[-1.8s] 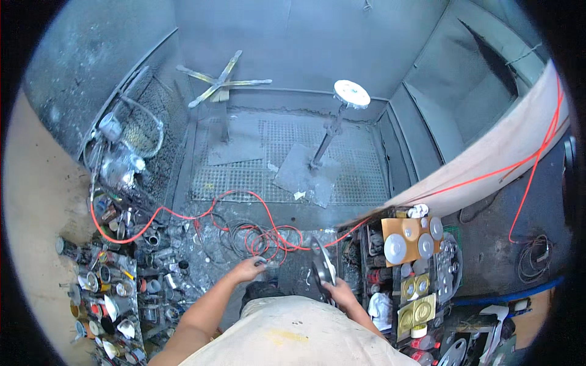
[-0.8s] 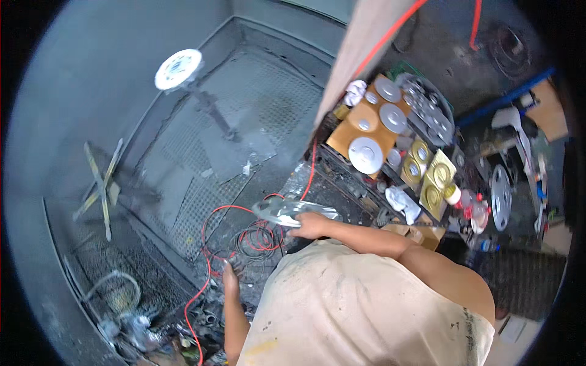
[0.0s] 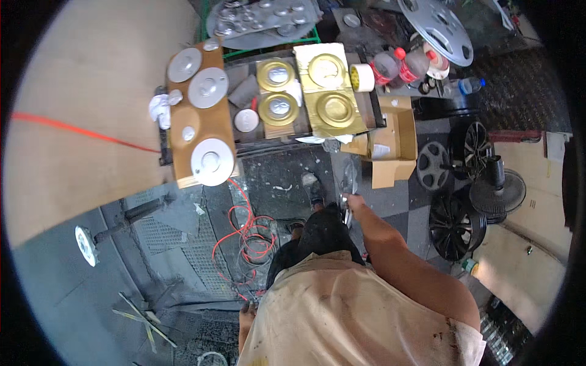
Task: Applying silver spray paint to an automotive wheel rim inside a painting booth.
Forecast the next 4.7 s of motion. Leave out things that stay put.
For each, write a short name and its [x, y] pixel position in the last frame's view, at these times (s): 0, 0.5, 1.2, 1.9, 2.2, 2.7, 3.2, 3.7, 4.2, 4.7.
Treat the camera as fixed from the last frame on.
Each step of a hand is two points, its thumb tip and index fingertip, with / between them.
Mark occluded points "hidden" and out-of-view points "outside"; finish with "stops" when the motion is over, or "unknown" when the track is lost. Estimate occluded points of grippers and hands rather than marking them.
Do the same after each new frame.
silver three-spoke wheel rim: [349, 194] [351, 183] [344, 169] [337, 156] [337, 156] [337, 156] [337, 156] hidden hidden hidden
masking tape roll: [362, 78] [362, 78] [362, 78] [363, 76] [362, 68] [219, 222] [211, 257] [158, 251] [128, 261] [108, 259]
left hand: [249, 301]/[253, 300] [235, 306]/[236, 305] [255, 316]/[255, 315] [278, 279]/[278, 283] [286, 282]/[283, 283] [209, 265]/[200, 258] [196, 285]/[189, 282] [143, 272]/[144, 261] [131, 256]/[135, 254] [119, 255]/[120, 250]
right hand: [341, 193]/[342, 198] [357, 174]/[354, 177] [362, 158]/[347, 163] [359, 80]/[377, 73] [371, 75]/[370, 74] [243, 193]/[236, 202] [225, 234]/[225, 237] [164, 235]/[158, 227] [140, 247]/[125, 241] [117, 253]/[105, 247]

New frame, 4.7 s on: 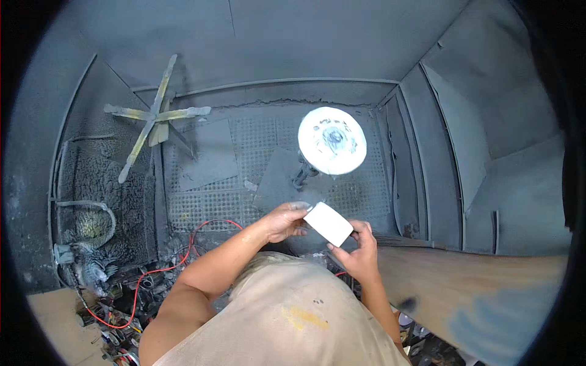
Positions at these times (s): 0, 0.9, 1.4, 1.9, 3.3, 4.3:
masking tape roll: [328, 223] [329, 224] [329, 229] [376, 250] [356, 209] [350, 217]
left hand: [310, 207]/[315, 211] [305, 180]/[316, 194] [312, 188]/[313, 192] [270, 147]/[272, 148] [319, 176]/[292, 132] [312, 176]/[293, 132]
right hand: [333, 245]/[345, 225] [335, 235]/[344, 215] [328, 242]/[339, 217] [356, 259]/[365, 229] [344, 220]/[335, 204] [342, 229]/[338, 226]

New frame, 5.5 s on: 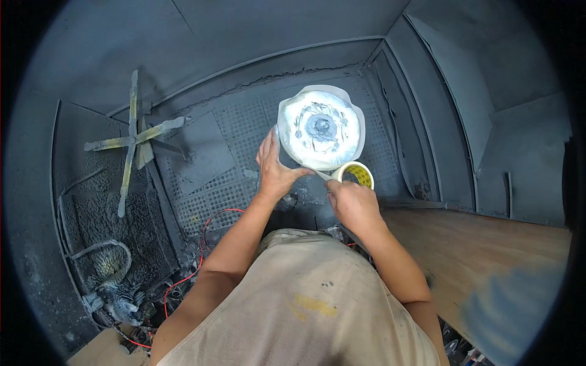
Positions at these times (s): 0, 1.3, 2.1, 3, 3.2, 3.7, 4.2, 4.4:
masking tape roll: [354, 179] [372, 137] [367, 133] [343, 308] [340, 315] [323, 312] [339, 330] [340, 342]
white round turntable plate: [320, 128] [317, 128] [321, 132] [332, 140] stops
left hand: [314, 174]/[274, 128] [286, 158]/[280, 95] [302, 122]/[309, 94] [288, 228]/[285, 220] [328, 258]/[326, 254] [295, 269]/[293, 262] [231, 273]/[232, 272] [240, 299]/[240, 298]
right hand: [337, 193]/[337, 192] [357, 120]/[355, 125] [356, 122]/[356, 132] [342, 309]/[340, 309] [339, 312]/[338, 312] [323, 310]/[325, 307] [337, 325]/[345, 322] [339, 336]/[346, 335]

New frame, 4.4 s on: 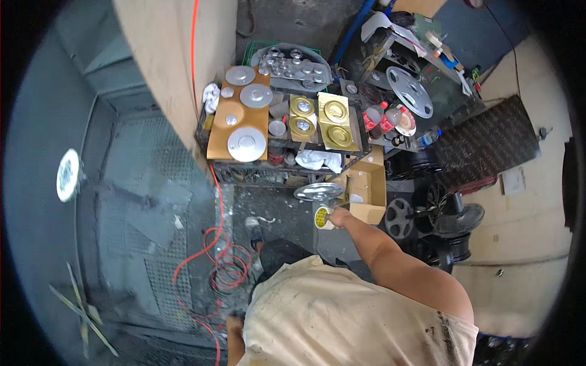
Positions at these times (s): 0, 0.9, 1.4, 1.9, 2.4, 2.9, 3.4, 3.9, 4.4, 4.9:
silver three-spoke wheel rim: [320, 191] [320, 191] [320, 191] [313, 192] [322, 208] [308, 219] [118, 265] [28, 217] [42, 179] [77, 178]
masking tape roll: [324, 218] [365, 121] [360, 124] stops
left hand: [238, 310]/[237, 309] [269, 309]/[265, 309] [299, 299]/[293, 301] [333, 356]/[329, 358] [332, 340]/[330, 339] [339, 333]/[337, 333] [162, 276]/[181, 268] [64, 248]/[69, 234] [61, 223]/[68, 217] [105, 243]/[115, 248]
right hand: [324, 217]/[332, 208] [355, 130]/[367, 121] [378, 171]/[377, 175] [315, 194]/[316, 188] [334, 218]/[335, 211] [307, 228]/[313, 218] [178, 236]/[180, 216] [92, 86]/[82, 109] [88, 105]/[86, 123] [131, 139]/[128, 136]

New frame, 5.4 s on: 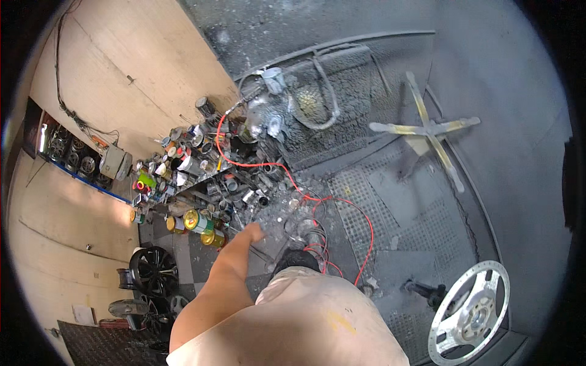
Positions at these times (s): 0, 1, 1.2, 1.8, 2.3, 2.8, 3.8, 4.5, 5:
paint spray gun with cup: [261, 87] [283, 92] [303, 107] [393, 339] outside outside outside outside outside
red air hose: [325, 203] [315, 185] [324, 193] [347, 242] [338, 318] [372, 316] [401, 287] [357, 342] [393, 321]
left hand: [268, 233]/[260, 231] [258, 110]/[251, 107] [268, 127]/[263, 124] [335, 308]/[345, 300] [390, 341]/[397, 341] [433, 311]/[430, 314] outside [405, 326]/[403, 326] [425, 325]/[415, 329]
right hand: [394, 288]/[393, 287] [328, 297]/[336, 301] [315, 261]/[326, 262] [387, 318]/[398, 328] outside outside/[444, 361] outside outside outside

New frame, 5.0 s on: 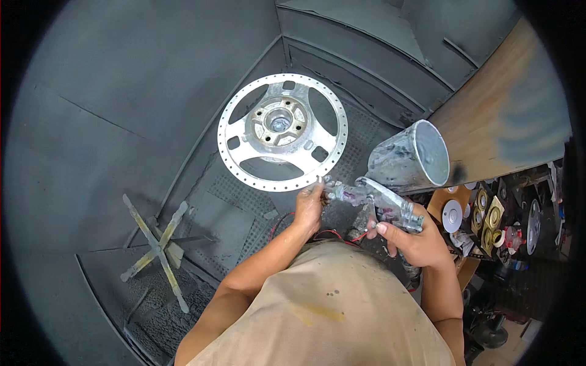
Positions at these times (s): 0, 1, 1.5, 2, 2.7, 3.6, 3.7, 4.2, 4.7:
paint spray gun with cup: [381, 193] [403, 175] [403, 175] [390, 182] [407, 162] [418, 150] [416, 153] [409, 178] [408, 181]
red air hose: [334, 234] [317, 225] [329, 230] [315, 226] [321, 232] [308, 232] [311, 231] [360, 234] [372, 231]
left hand: [319, 178]/[329, 182] [247, 189]/[252, 187] [285, 195]/[299, 199] [240, 184]/[249, 181] [273, 192]/[285, 193] [212, 157]/[225, 158] [217, 156]/[228, 154] [315, 215]/[319, 206] [337, 234]/[345, 220]
right hand: [380, 221]/[375, 216] [396, 200]/[393, 200] [396, 204]/[392, 198] [383, 210]/[380, 208] [396, 191]/[394, 189] [410, 176]/[409, 167] [412, 179]/[411, 173] [406, 206]/[405, 203] [407, 208]/[405, 206]

